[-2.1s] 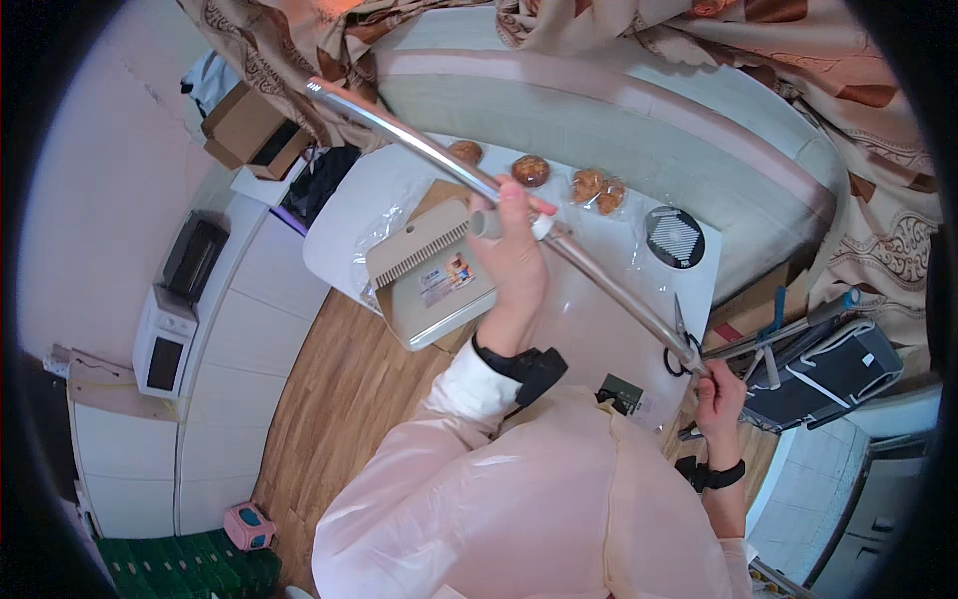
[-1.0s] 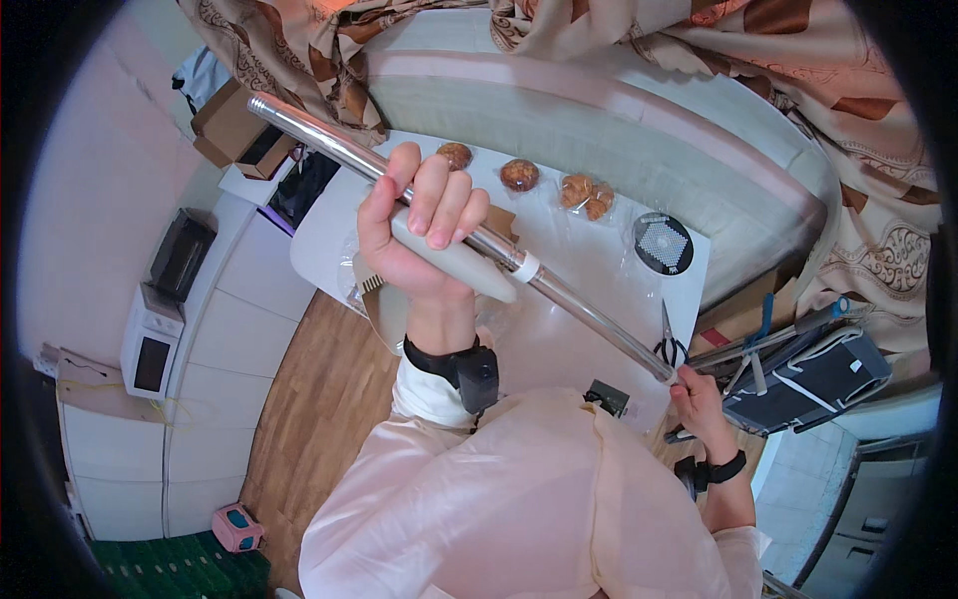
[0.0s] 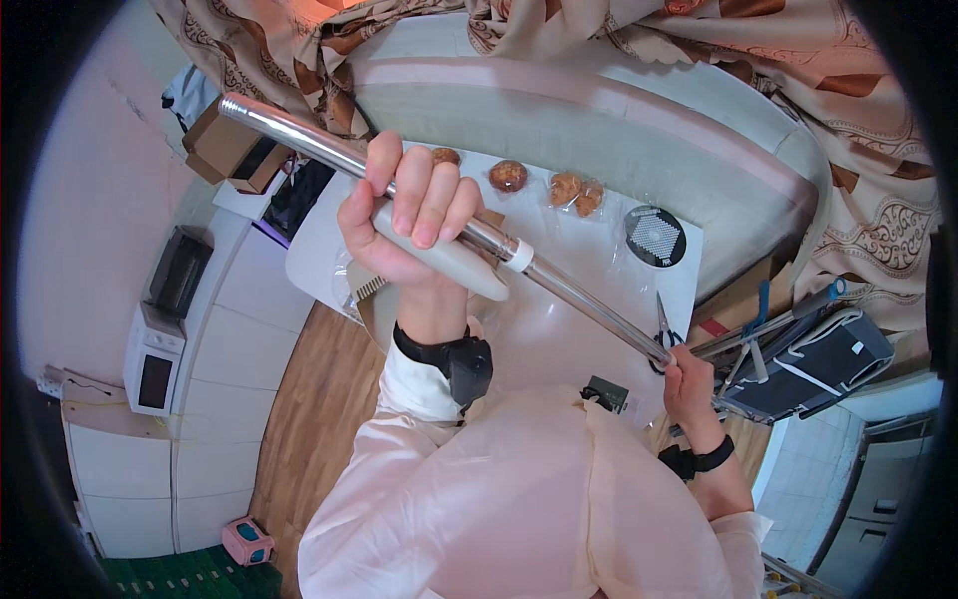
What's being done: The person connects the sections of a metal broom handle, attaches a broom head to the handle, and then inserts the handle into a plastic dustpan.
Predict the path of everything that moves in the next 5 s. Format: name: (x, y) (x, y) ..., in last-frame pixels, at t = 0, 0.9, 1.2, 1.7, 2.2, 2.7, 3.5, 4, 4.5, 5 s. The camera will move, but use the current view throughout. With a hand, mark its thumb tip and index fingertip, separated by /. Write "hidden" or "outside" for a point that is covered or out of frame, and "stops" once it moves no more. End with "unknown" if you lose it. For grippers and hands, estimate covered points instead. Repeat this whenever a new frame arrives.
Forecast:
metal pole with white rings: (605, 314) (592, 331) (582, 352) (597, 318) (589, 320) (599, 319) (519, 288) (512, 225) (499, 214) (502, 209)
grey plastic handle grip: (445, 255) (437, 279) (432, 293) (443, 278) (440, 275) (418, 295) (316, 264) (516, 271) (511, 276) (502, 264)
left hand: (359, 183)/(380, 196) (353, 217)/(372, 225) (360, 224)/(375, 223) (350, 215)/(371, 219) (358, 216)/(378, 221) (301, 247)/(328, 246) (278, 241)/(288, 199) (457, 198)/(485, 215) (447, 194)/(478, 210) (456, 180)/(482, 196)
right hand: (665, 363)/(669, 362) (645, 356)/(659, 355) (633, 382)/(642, 405) (637, 349)/(652, 348) (630, 349)/(638, 362) (659, 366)/(684, 358) (667, 354)/(696, 334) (634, 328)/(664, 322) (622, 318)/(630, 341) (615, 310)/(613, 335)

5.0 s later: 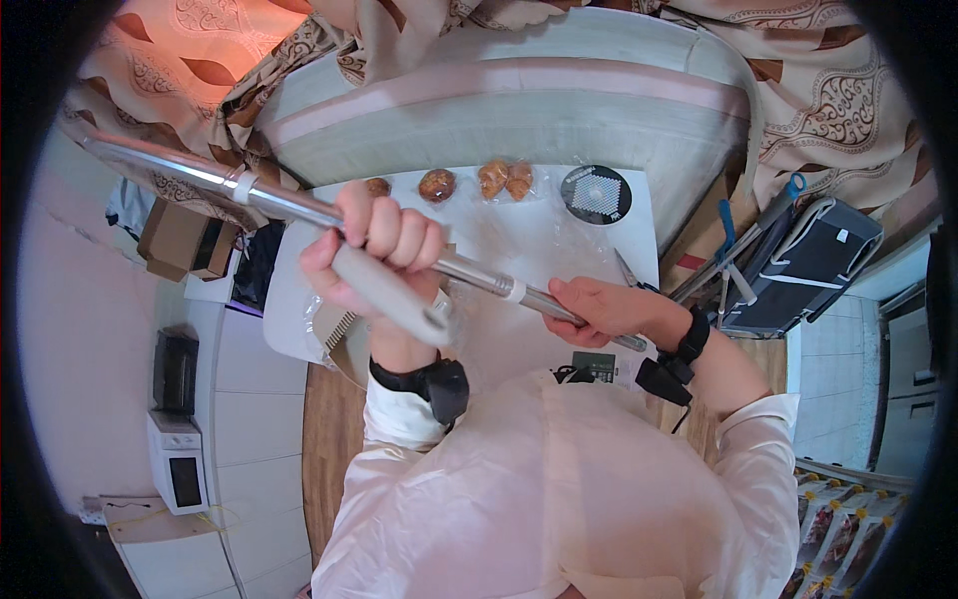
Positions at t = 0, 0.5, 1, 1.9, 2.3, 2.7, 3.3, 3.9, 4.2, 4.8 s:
metal pole with white rings: (386, 237) (369, 238) (363, 243) (418, 246) (480, 228) (471, 231) (465, 250) (453, 274) (430, 255) (412, 241)
grey plastic handle grip: (389, 294) (375, 285) (370, 283) (418, 292) (486, 267) (496, 247) (496, 247) (489, 274) (484, 271) (460, 249)
left hand: (318, 236)/(352, 238) (306, 240)/(338, 241) (302, 252)/(332, 250) (356, 249)/(389, 247) (490, 216)/(490, 224) (503, 222)/(497, 218) (509, 243)/(494, 246) (505, 290)/(490, 283) (481, 265)/(450, 251) (463, 259)/(440, 240)
right hand: (546, 289)/(558, 312) (538, 295)/(562, 305) (532, 279)/(555, 268) (540, 267)/(551, 307) (558, 58)/(500, 26) outside/(566, 54) (745, 56)/(718, 71) (650, 201)/(675, 169) (607, 203)/(652, 215) (583, 219)/(621, 192)

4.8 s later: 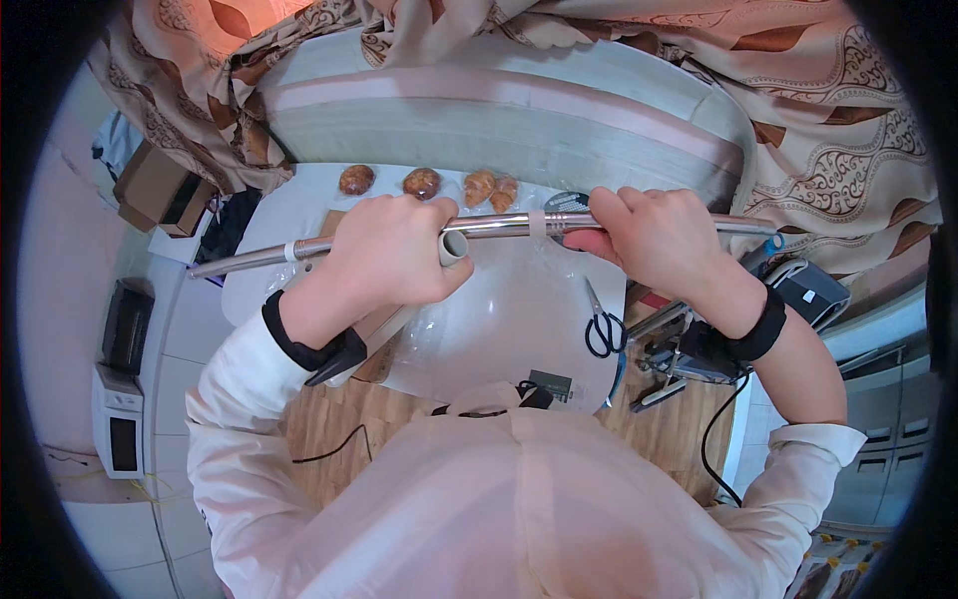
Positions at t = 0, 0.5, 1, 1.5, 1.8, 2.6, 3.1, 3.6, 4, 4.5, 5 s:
metal pole with white rings: (407, 232) (401, 202) (494, 195) (678, 258) (677, 321) (705, 304) (660, 313) (623, 373) (640, 338) (635, 350) (639, 342)
grey plastic handle grip: (452, 249) (446, 207) (540, 196) (361, 230) (329, 218) (327, 187) (322, 173) (312, 194) (339, 187) (384, 145) (370, 175)
left hand: (454, 259)/(433, 236) (445, 229)/(438, 202) (536, 199)/(537, 179) (394, 245)/(374, 197) (368, 241)/(362, 175) (428, 231)/(403, 187) (188, 211)/(240, 115) (218, 153)/(271, 159) (211, 157)/(282, 184) (326, 146)/(358, 99) (284, 150)/(310, 107)
right hand: (578, 241)/(618, 222) (596, 199)/(618, 187) (722, 114)/(714, 77) (680, 154)/(648, 190) (622, 307)/(630, 303) (613, 291)/(643, 282) (579, 290)/(604, 273) (559, 333)/(577, 341) (568, 307)/(586, 308) (580, 305)/(592, 307) (579, 308)/(594, 302)

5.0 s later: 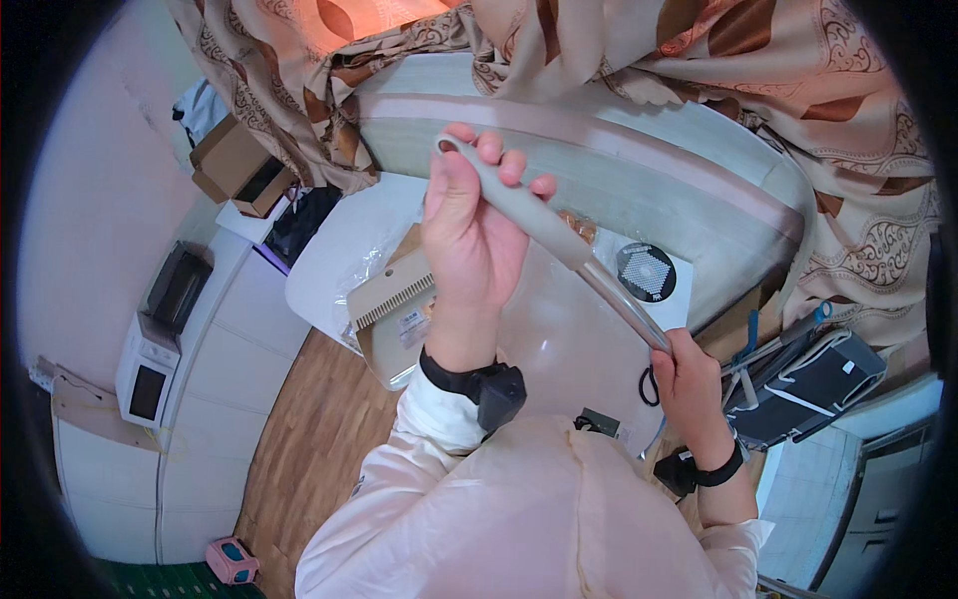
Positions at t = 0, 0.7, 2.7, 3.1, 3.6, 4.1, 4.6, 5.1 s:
metal pole with white rings: (699, 389) (703, 394) (659, 421) (674, 384) (642, 417) (654, 419) (680, 387) (643, 422)
grey plastic handle grip: (515, 202) (526, 213) (483, 259) (526, 209) (540, 190) (503, 238) (528, 206) (524, 222)
left hand: (438, 160)/(468, 128) (438, 145)/(480, 150) (386, 168)/(424, 226) (453, 142)/(489, 162) (487, 120)/(547, 156) (412, 155)/(467, 208) (434, 134)/(498, 152) (448, 147)/(497, 188)
right hand: (652, 352)/(666, 349) (650, 358)/(667, 358) (617, 377)/(622, 392) (627, 340)/(640, 353) (621, 361)/(618, 391) (619, 372)/(621, 392) (630, 338)/(647, 340) (610, 375)/(613, 390)

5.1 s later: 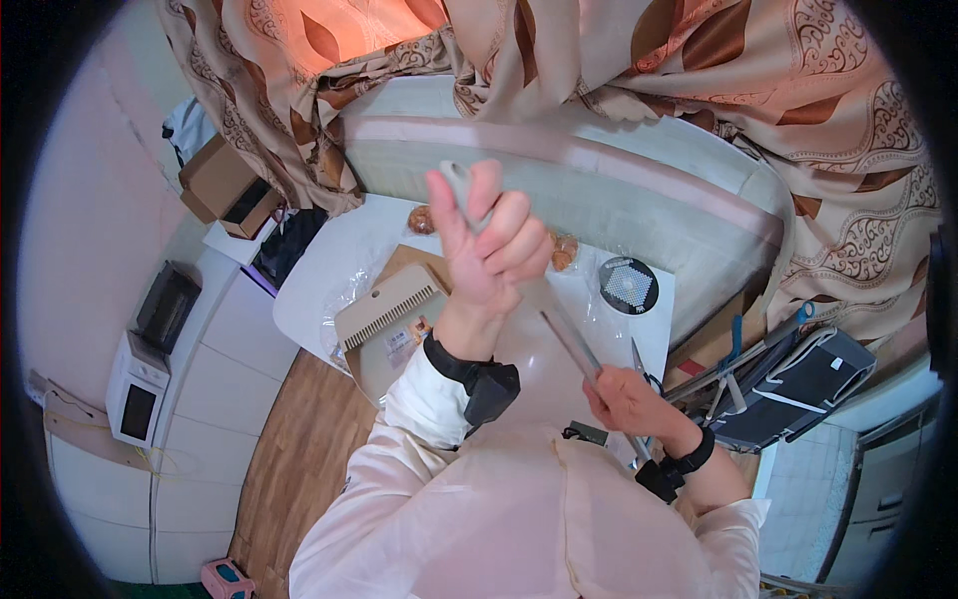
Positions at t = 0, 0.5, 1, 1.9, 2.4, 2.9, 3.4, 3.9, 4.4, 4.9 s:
metal pole with white rings: (629, 428) (645, 409) (641, 399) (807, 362) (827, 358) (838, 392) (780, 362) (743, 343) (745, 410) (745, 405)
grey plastic handle grip: (501, 240) (510, 238) (513, 236) hidden hidden hidden (909, 419) (887, 369) (887, 461) (864, 462)
beige plastic dustpan: (395, 326) (395, 326) (395, 326) (401, 327) (415, 298) (427, 300) (428, 304) (430, 326) (452, 325) (463, 308)
left hand: (428, 170)/(475, 208) (427, 167)/(488, 186) (441, 176)/(493, 188) (365, 309)/(371, 304) (412, 284)/(419, 270) (438, 294)/(448, 288) (471, 313)/(477, 308) (485, 311)/(481, 333) (499, 321)/(497, 338) (513, 326)/(510, 333)
right hand: (593, 384)/(597, 399) (603, 369)/(614, 372) (603, 374)/(616, 354) (855, 344)/(835, 372) (883, 348)/(860, 377) (894, 378)/(872, 410) (850, 348)/(827, 384) (813, 366)/(810, 344) (792, 430)/(827, 436) (683, 385)/(698, 376)

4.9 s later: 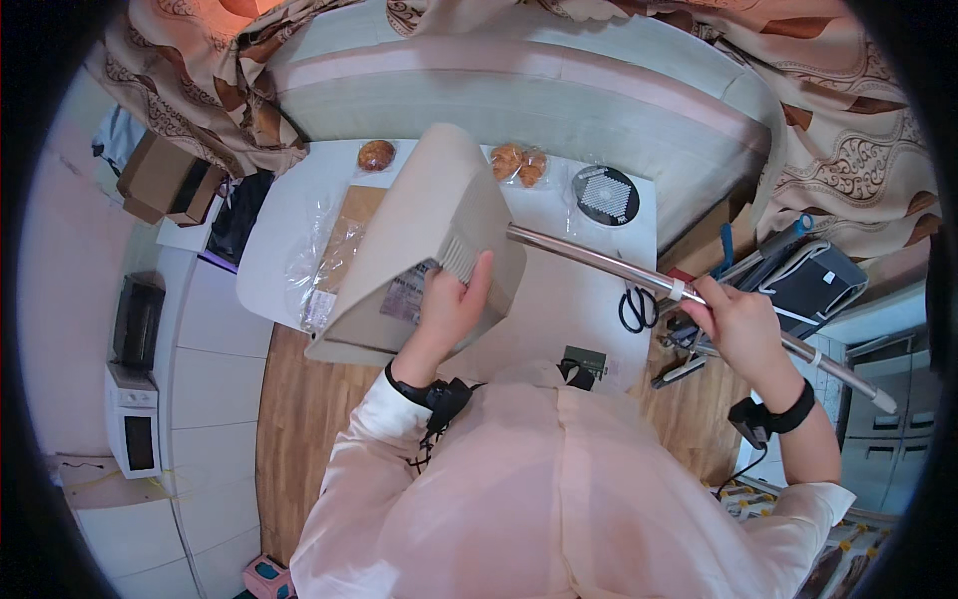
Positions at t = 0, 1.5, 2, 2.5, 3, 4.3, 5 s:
metal pole with white rings: (757, 328) (706, 397) (709, 361) (693, 367) (708, 366) (704, 321) (671, 424)
grey plastic handle grip: (882, 400) hidden (793, 427) (759, 423) (794, 428) (785, 376) hidden
beige plastic dustpan: (428, 247) (461, 261) (470, 250) (494, 290) (476, 295) (482, 279) (442, 252)
left hand: (489, 257)/(487, 265) (511, 281)/(508, 263) (527, 282)/(523, 268) (515, 319)/(517, 300) (529, 324)/(529, 304) (538, 320)/(537, 297) (533, 316)/(533, 292)
right hand: (688, 306)/(703, 295) (649, 324)/(644, 364) (632, 316)/(646, 314) (619, 324)/(629, 322) (624, 324)/(642, 311) (614, 282)/(635, 282) (599, 319)/(607, 356)

